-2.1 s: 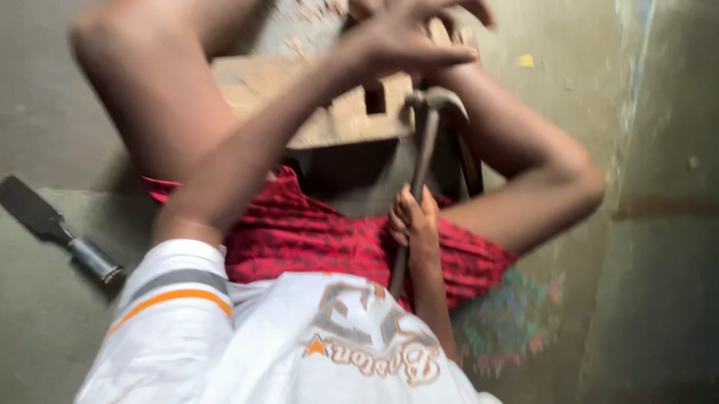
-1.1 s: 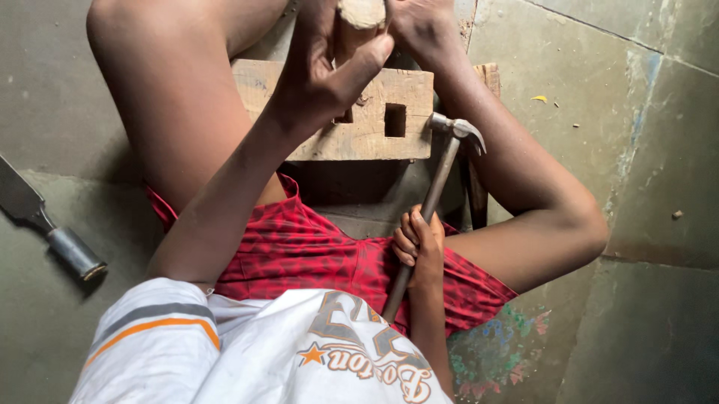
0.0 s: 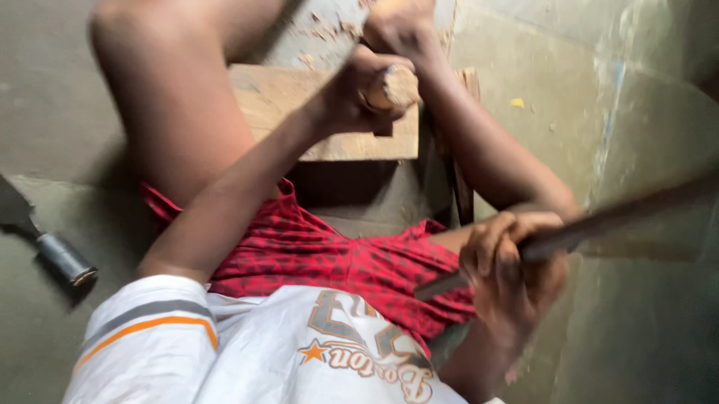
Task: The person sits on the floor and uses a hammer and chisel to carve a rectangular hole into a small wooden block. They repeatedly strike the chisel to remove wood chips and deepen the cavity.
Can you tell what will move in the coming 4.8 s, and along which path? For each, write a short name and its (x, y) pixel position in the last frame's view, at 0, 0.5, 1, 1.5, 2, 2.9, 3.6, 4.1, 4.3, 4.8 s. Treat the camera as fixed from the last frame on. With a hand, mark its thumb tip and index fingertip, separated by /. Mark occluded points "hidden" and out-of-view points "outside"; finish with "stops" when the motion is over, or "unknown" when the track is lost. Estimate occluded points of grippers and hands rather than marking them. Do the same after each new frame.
claw hammer: (629, 211) (443, 177) (448, 162) (477, 177) (544, 184) (689, 246) (450, 206) (429, 209) (420, 205) (420, 211)
narrow chisel with wooden handle: (382, 95) (379, 95) (382, 87) (390, 90) (391, 92) (383, 98) (397, 180) (329, 75) (337, 92) (353, 98)
left hand: (411, 107)/(398, 97) (413, 112)/(412, 101) (413, 103)/(414, 92) (416, 108)/(417, 99) (415, 109)/(413, 101) (422, 121)/(419, 90) (470, 220)/(477, 202) (349, 10)/(332, 25) (343, 42)/(319, 59) (395, 50)/(376, 68)
right hand: (512, 255)/(506, 247) (443, 246)/(430, 235) (484, 232)/(460, 237) (458, 237)/(461, 231) (522, 226)/(499, 228) (666, 270)/(620, 263) (450, 191)/(446, 184) (419, 196)/(422, 201) (409, 198)/(412, 202) (409, 198)/(412, 201)

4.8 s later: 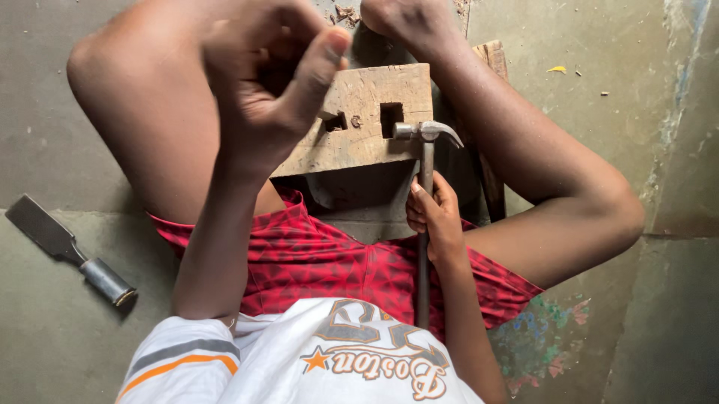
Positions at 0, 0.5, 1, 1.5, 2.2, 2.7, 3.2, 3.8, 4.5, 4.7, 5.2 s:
claw hammer: (426, 196) (425, 195) (425, 197) (426, 199) (420, 198) (464, 213) (613, 284) (544, 185) (500, 197) outside outside
narrow chisel with wooden handle: (309, 103) (377, 162) (376, 173) (291, 77) (331, 63) (370, 100) (374, 119) (372, 90) (376, 87) (371, 86) (366, 87)
left hand: (346, 40)/(330, 63) (449, 235)/(441, 221) (431, 219)/(413, 206) (319, 94)/(298, 48) (381, 65)/(356, 44) (399, 120)/(406, 104) (401, 143)/(398, 127) (397, 123)/(397, 107) (383, 107)/(399, 89) (389, 112)/(393, 95) (391, 114)/(392, 102)
right hand: (413, 184)/(416, 186) (418, 188)/(422, 176) (422, 198)/(426, 171) (412, 183)/(414, 187) (415, 197)/(409, 191) (456, 225)/(444, 223) (501, 288)/(483, 269) (520, 226)/(501, 217) (519, 223)/(489, 216) outside/(682, 230) (620, 205)/(584, 186)

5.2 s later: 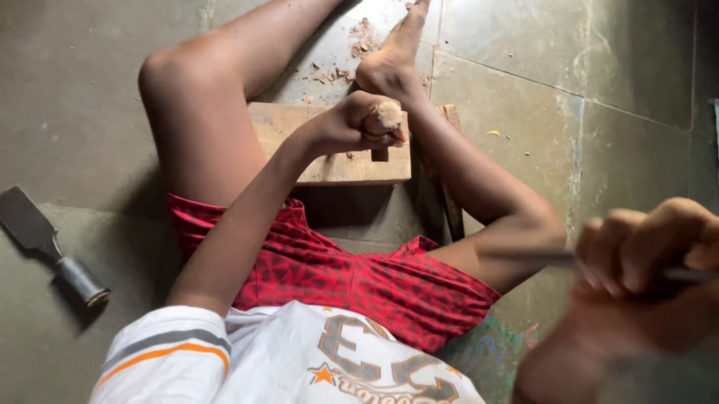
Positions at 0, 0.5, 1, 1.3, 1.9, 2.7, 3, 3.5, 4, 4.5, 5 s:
claw hammer: (691, 273) (677, 280) (503, 202) (433, 232) (412, 249) (405, 245) (406, 245) (457, 236) (461, 190) (468, 184) (470, 180)
narrow chisel with wooden handle: (377, 121) (383, 113) (382, 114) (383, 119) (305, 105) (308, 102) (331, 92) (390, 104) (385, 101) (390, 104) (385, 103)
left hand: (395, 145)/(397, 136) (394, 144)/(397, 131) (414, 139)/(420, 119) (430, 119)/(423, 122) (360, 124)/(359, 122) (318, 58)/(278, 40) (370, 85)/(349, 71) (424, 133)/(407, 112) (413, 110)/(398, 111) (418, 121)/(405, 119) (407, 118)/(395, 114)
right hand: (569, 215)/(543, 204) (553, 216)/(520, 216) (510, 220)/(478, 231) (445, 232)/(421, 247) (423, 238)/(407, 252) (415, 235)/(401, 250) (417, 237)/(403, 252) (467, 243)/(445, 257) (470, 223)/(456, 224) (485, 224)/(487, 204) (563, 234)/(562, 220)

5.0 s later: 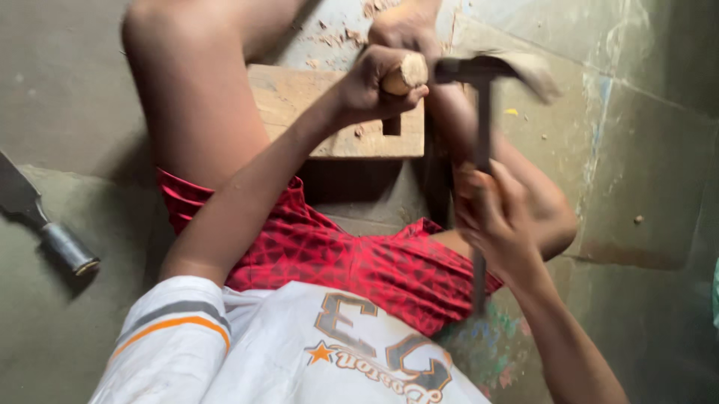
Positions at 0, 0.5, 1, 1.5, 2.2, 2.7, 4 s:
claw hammer: (483, 163) (488, 152) (491, 154) (503, 160) (610, 224) (602, 275) (441, 220)
narrow chisel with wooden handle: (397, 81) (390, 90) (390, 88) (393, 97) (401, 94) (413, 88) hidden
left hand: (421, 97)/(408, 93) (416, 104)/(406, 101) (413, 103)/(404, 101) (423, 100)/(416, 95) (425, 102)/(419, 93) (437, 95)/(431, 86) (470, 94)/(453, 94)
right hand: (580, 222)/(580, 206) (541, 213)/(529, 201) (532, 218)/(517, 211) (542, 205)/(525, 204) (525, 187)/(506, 198) (579, 211)/(552, 227) (444, 207)/(436, 222)

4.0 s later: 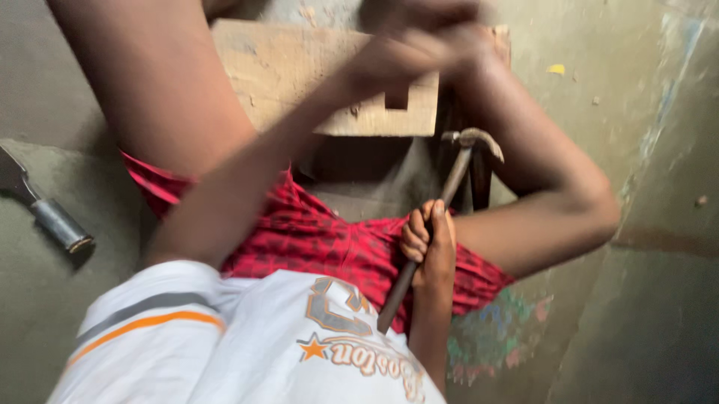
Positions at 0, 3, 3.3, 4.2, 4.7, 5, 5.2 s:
claw hammer: (436, 211) (429, 202) (429, 199) (547, 198) (599, 232) (555, 202) (603, 306)
narrow chisel with wooden handle: hidden hidden (430, 53) (463, 76) (465, 82) (466, 80) (469, 72)
left hand: (470, 68)/(450, 66) (444, 32)/(411, 50) (477, 65)/(441, 66) (481, 103)/(503, 78) (486, 115)/(485, 94) (489, 111)/(482, 92) (482, 110)/(479, 87)
right hand: (440, 197)/(430, 213) (419, 189)/(422, 197) (422, 190)/(423, 204) (545, 252)/(509, 254) (594, 263)/(572, 276) (552, 260)/(537, 273) (644, 265)/(618, 277)

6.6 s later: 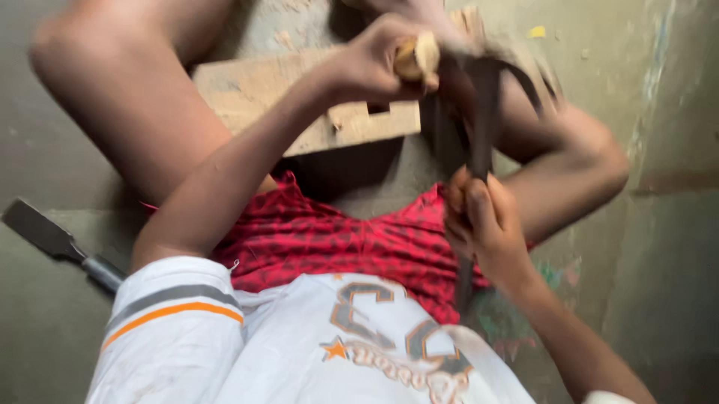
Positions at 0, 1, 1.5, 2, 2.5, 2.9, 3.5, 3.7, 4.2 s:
claw hammer: (479, 157) (426, 195) (426, 187) (469, 166) (528, 152) (438, 157) (412, 176) (434, 195) (432, 193)
narrow chisel with wooden handle: (404, 65) (314, 101) (275, 83) (343, 62) (330, 68) (319, 67) (403, 92) (287, 69) (254, 80)
left hand: (432, 96)/(424, 79) (377, 68)/(352, 77) (324, 58)/(298, 81) (380, 49)/(351, 57) (367, 59)/(342, 62) (364, 51)/(345, 57) (441, 83)/(432, 74) (332, 46)/(312, 66) (267, 45)/(250, 50)
right hand: (509, 194)/(488, 217) (431, 183)/(417, 203) (433, 185)/(418, 204) (462, 188)/(449, 203) (526, 190)/(502, 190) (443, 181)/(435, 196) (414, 172)/(405, 191) (436, 188)/(423, 203) (436, 184)/(423, 201)

